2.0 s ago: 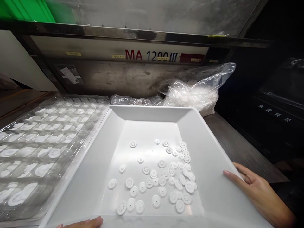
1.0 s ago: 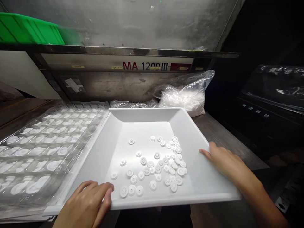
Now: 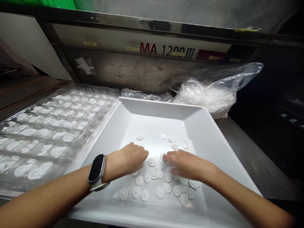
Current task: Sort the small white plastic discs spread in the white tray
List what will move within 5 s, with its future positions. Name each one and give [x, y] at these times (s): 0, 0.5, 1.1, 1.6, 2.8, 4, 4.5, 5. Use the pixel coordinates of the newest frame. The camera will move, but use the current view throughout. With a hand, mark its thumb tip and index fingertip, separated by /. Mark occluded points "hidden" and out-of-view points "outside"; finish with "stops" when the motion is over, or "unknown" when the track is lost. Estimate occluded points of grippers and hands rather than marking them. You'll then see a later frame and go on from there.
left hand: [144, 164]/[140, 161] [143, 155]/[143, 151] [139, 145]/[139, 139] [140, 145]/[140, 140] [142, 145]/[143, 137] [143, 148]/[144, 138] [143, 148]/[144, 139] [141, 146]/[144, 137]
right hand: [171, 171]/[170, 167] [173, 162]/[173, 158] [176, 142]/[174, 136] [177, 149]/[176, 145] [177, 146]/[177, 142] [182, 148]/[182, 145] [184, 156]/[185, 152] [174, 148]/[174, 143]

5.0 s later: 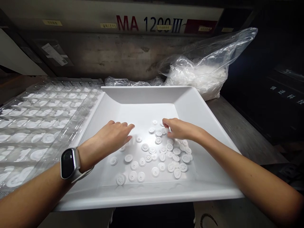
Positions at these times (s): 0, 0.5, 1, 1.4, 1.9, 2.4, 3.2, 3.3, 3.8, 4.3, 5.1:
small white plastic disc: [131, 126] [131, 126] [131, 126] [131, 126] hidden hidden [134, 131] [135, 134] [132, 133] [132, 133] hidden
left hand: [131, 137]/[133, 128] [130, 135]/[130, 128] [132, 138]/[134, 129] [133, 139]/[133, 132] [139, 140]/[137, 137] [139, 136]/[143, 130] [135, 134]/[133, 130] [135, 133]/[133, 129] [152, 154]/[155, 146] [150, 153]/[150, 150] [144, 139]/[141, 138]
right hand: [165, 134]/[166, 130] [165, 129]/[163, 123] [166, 147]/[165, 143] [166, 138]/[166, 135] [173, 138]/[174, 135] [175, 146]/[176, 143] [173, 144]/[175, 141] [173, 144]/[175, 141] [170, 140]/[170, 137] [171, 140]/[172, 136] [162, 139]/[165, 137]

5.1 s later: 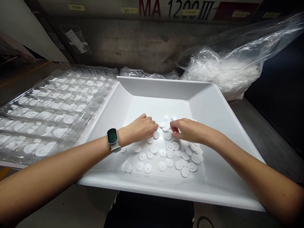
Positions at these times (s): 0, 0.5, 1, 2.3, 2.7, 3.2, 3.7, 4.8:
left hand: [154, 133]/[152, 131] [149, 125]/[145, 123] [140, 136]/[136, 135] [146, 131]/[142, 130] [146, 130]/[141, 130] [146, 132]/[140, 132] [146, 133]/[142, 131] [149, 134]/[147, 133]
right hand: [173, 135]/[176, 133] [165, 154]/[165, 151] [166, 146]/[167, 143] [179, 148]/[182, 146] [191, 135]/[192, 133] [188, 132]/[189, 129] [173, 123]/[169, 115] [181, 128]/[181, 125]

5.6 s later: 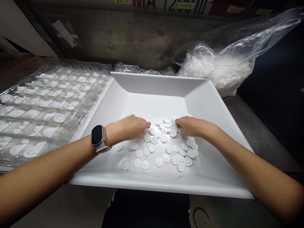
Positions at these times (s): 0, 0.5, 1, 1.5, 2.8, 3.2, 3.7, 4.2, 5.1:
left hand: [147, 133]/[143, 131] [148, 133]/[144, 130] [147, 133]/[144, 131] [147, 133]/[143, 131] [138, 132]/[133, 131] [125, 149]/[124, 142] [126, 142]/[126, 135] [131, 136]/[124, 133] [133, 132]/[126, 130]
right hand: [179, 133]/[181, 130] [176, 128]/[177, 124] [189, 137]/[190, 134] [182, 136]/[185, 133] [178, 128]/[179, 125] [176, 127]/[176, 124] [188, 136]/[190, 133] [183, 146]/[192, 147] [174, 146]/[176, 142]

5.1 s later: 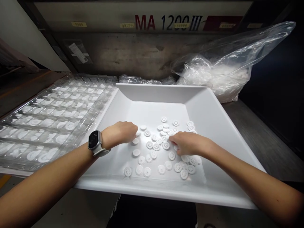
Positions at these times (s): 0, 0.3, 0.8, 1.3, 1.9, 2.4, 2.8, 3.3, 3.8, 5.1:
left hand: [136, 139]/[130, 138] [138, 153]/[135, 146] [141, 152]/[136, 149] [143, 161]/[135, 156] [144, 158]/[140, 154] [142, 158]/[140, 153] [143, 155]/[141, 152] [146, 157]/[147, 150] [152, 162]/[147, 155] [148, 154]/[147, 153]
right hand: [176, 153]/[178, 149] [173, 151]/[173, 146] [182, 148]/[185, 144] [184, 148]/[187, 145] [182, 145]/[186, 143] stops

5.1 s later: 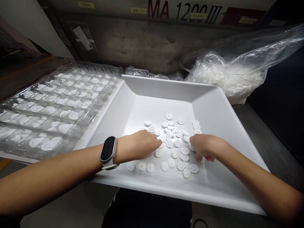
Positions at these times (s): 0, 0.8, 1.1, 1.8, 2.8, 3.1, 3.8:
left hand: [152, 149]/[151, 149] [153, 151]/[148, 151] [153, 148]/[148, 151] [147, 139]/[143, 144] [145, 165]/[143, 163] [146, 160]/[143, 157] [147, 154]/[151, 155]

